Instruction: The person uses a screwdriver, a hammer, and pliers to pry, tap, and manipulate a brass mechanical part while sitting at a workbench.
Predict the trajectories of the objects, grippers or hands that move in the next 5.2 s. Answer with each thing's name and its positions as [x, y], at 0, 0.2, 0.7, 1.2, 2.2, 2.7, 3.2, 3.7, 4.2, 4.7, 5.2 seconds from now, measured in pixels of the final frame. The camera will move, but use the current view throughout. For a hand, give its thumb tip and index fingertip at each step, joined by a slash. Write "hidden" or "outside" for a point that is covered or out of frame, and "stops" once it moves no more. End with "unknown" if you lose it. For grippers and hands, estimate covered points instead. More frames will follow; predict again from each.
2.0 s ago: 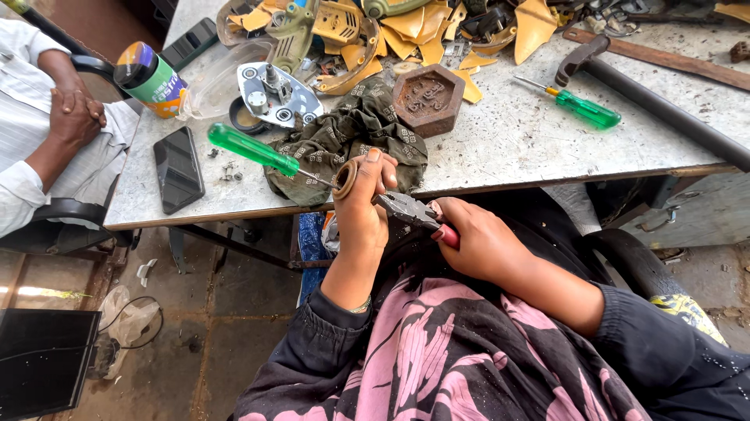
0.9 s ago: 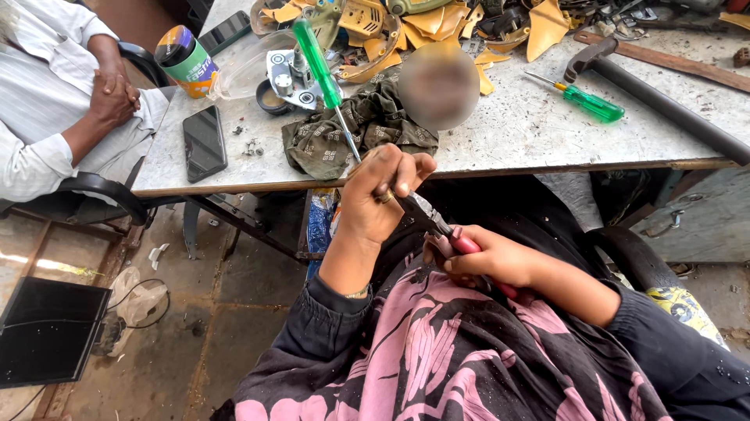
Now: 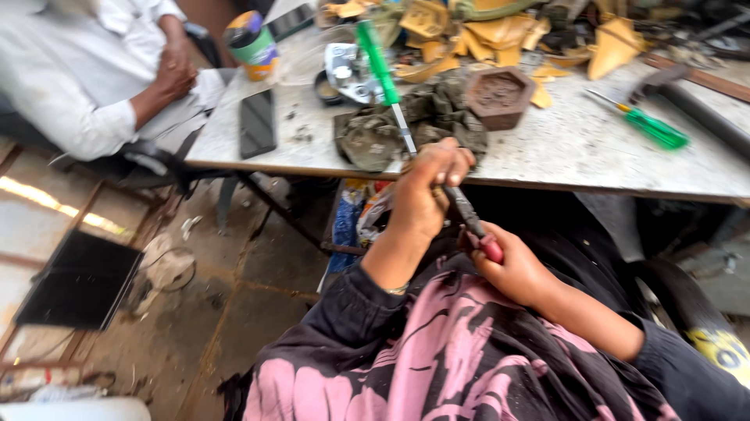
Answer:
red-handled pliers: [478, 232] [477, 225] [474, 213] [473, 206] [487, 239] [490, 242] [489, 237] [491, 237] [491, 243] [475, 236] [474, 229]
flanged brass cylindrical part: [423, 171] [426, 164] [422, 154] [420, 153] [432, 170] [436, 174] [436, 169] [438, 170] [435, 176] [431, 164] [431, 162]
long green-handled screwdriver: [387, 87] [379, 92] [375, 96] [380, 96] [389, 95] [395, 97] [396, 91] [398, 90] [394, 96] [392, 92] [388, 94]
left hand: [445, 145]/[432, 176] [452, 139]/[437, 172] [447, 131]/[436, 163] [448, 131]/[446, 149] [448, 168]/[462, 190] [453, 171]/[450, 205] [461, 163]/[494, 150] [465, 166]/[499, 167] [454, 161]/[450, 205] [454, 145]/[441, 176] [456, 147]/[439, 175]
right hand: [475, 256]/[464, 243] [473, 244]/[465, 236] [474, 224]/[468, 208] [471, 222]/[467, 202] [483, 280]/[463, 267] [487, 284]/[468, 270] [489, 281]/[471, 269] [489, 282]/[471, 268] [486, 284]/[471, 271] [469, 268]/[465, 263] [473, 252]/[467, 243]

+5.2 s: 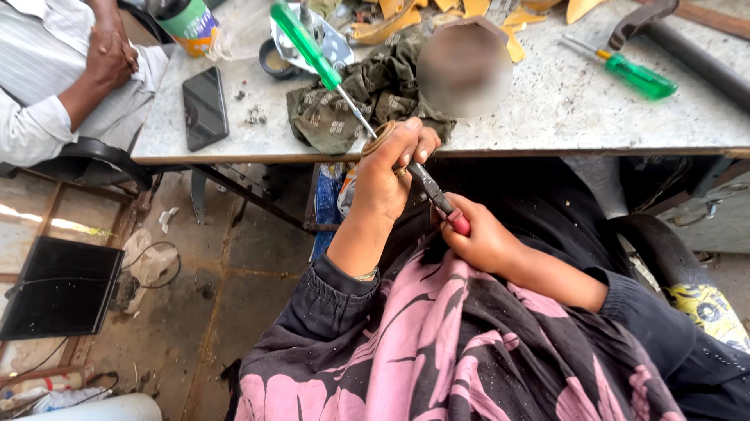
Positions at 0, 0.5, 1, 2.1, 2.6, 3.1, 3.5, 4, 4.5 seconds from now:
red-handled pliers: [445, 206] [439, 192] [478, 212] [526, 134] [457, 171] [462, 173] [446, 216] [442, 224] [447, 228]
flanged brass cylindrical part: [386, 145] [381, 142] [427, 179] [529, 14] [415, 90] [421, 93] [380, 152] [371, 153] [366, 163]
long green-handled screwdriver: [323, 70] [313, 80] [408, 115] outside outside outside [305, 59] [308, 61] [301, 66]
dark green patterned cloth: [366, 96] [366, 96] [366, 96] [376, 92] [388, 109] [393, 128] [399, 100] stops
left hand: [411, 124]/[396, 158] [407, 118]/[395, 149] [475, 191]/[472, 191] [342, 109]/[301, 90] [332, 84]/[356, 78] [344, 93]/[300, 47] [367, 164]/[435, 97] [372, 139]/[408, 162] [370, 146]/[371, 194]
right hand: [447, 231]/[440, 222] [446, 203]/[440, 181] [467, 219]/[464, 207] [500, 180]/[496, 160] [448, 214]/[445, 200] [459, 222]/[449, 209] [456, 264]/[437, 254] [457, 267]/[423, 266] [473, 262]/[428, 264]

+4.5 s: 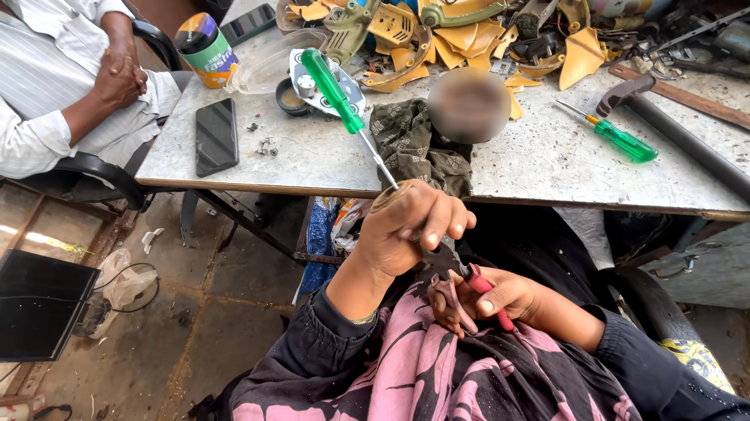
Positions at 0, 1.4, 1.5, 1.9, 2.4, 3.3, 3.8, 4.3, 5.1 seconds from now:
red-handled pliers: [461, 272] [461, 266] [461, 266] [460, 256] [453, 252] [457, 266] [463, 267] [456, 261] [460, 257]
flanged brass cylindrical part: [396, 206] [400, 198] [401, 198] [401, 192] [400, 192] [404, 203] [394, 191] [394, 182] [407, 172]
long green-handled screwdriver: [347, 115] [342, 116] [342, 118] [349, 112] [348, 114] [349, 117] [331, 110] [337, 107] [383, 82]
left hand: [405, 191]/[396, 235] [425, 213]/[454, 188] [430, 212]/[453, 189] [425, 169]/[433, 202] [424, 167]/[408, 203] [417, 174]/[414, 209] [423, 171]/[439, 168] [423, 166]/[431, 168] [427, 164]/[440, 158]
right hand: [487, 308]/[439, 306] [483, 291]/[420, 288] [480, 292]/[425, 294] [462, 298]/[442, 290] [451, 289]/[441, 282] [459, 311]/[431, 287] [465, 310]/[421, 262] [454, 300]/[428, 269] [459, 300]/[430, 249]

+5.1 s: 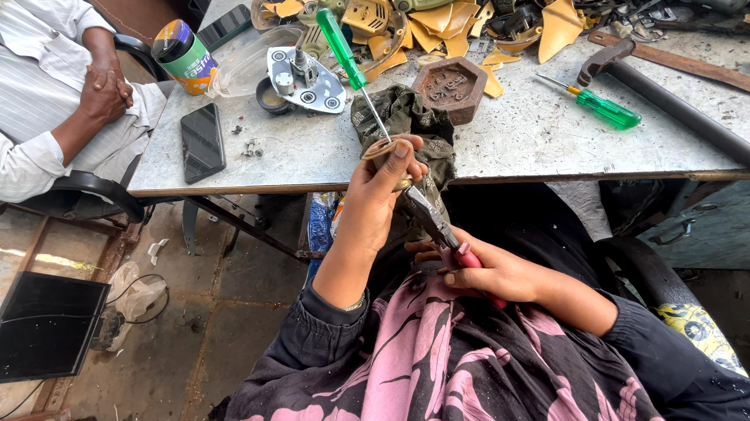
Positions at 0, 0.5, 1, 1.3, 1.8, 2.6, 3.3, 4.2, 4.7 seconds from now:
red-handled pliers: [448, 239] [449, 239] [448, 235] [449, 230] [450, 230] [462, 228] [457, 257] [454, 236] [459, 233]
flanged brass cylindrical part: [386, 159] [390, 157] [385, 153] [389, 152] [392, 152] [407, 156] [390, 199] [396, 185] [402, 189]
long green-handled screwdriver: [353, 72] [355, 75] [350, 73] [358, 71] [362, 68] [362, 83] [324, 124] [331, 120] [339, 136]
left hand: [403, 149]/[418, 143] [412, 154]/[415, 142] [410, 151]/[410, 137] [415, 152]/[408, 136] [417, 153]/[408, 136] [422, 158]/[424, 140] [400, 190]/[409, 217] [426, 170]/[425, 194] [430, 173]/[430, 192]
right hand: [450, 281]/[418, 234] [448, 278]/[423, 223] [447, 277]/[432, 214] [451, 268]/[434, 216] [458, 265]/[441, 220] [452, 258]/[435, 228] [456, 295]/[428, 294] [444, 257]/[439, 253] [449, 244]/[446, 225]

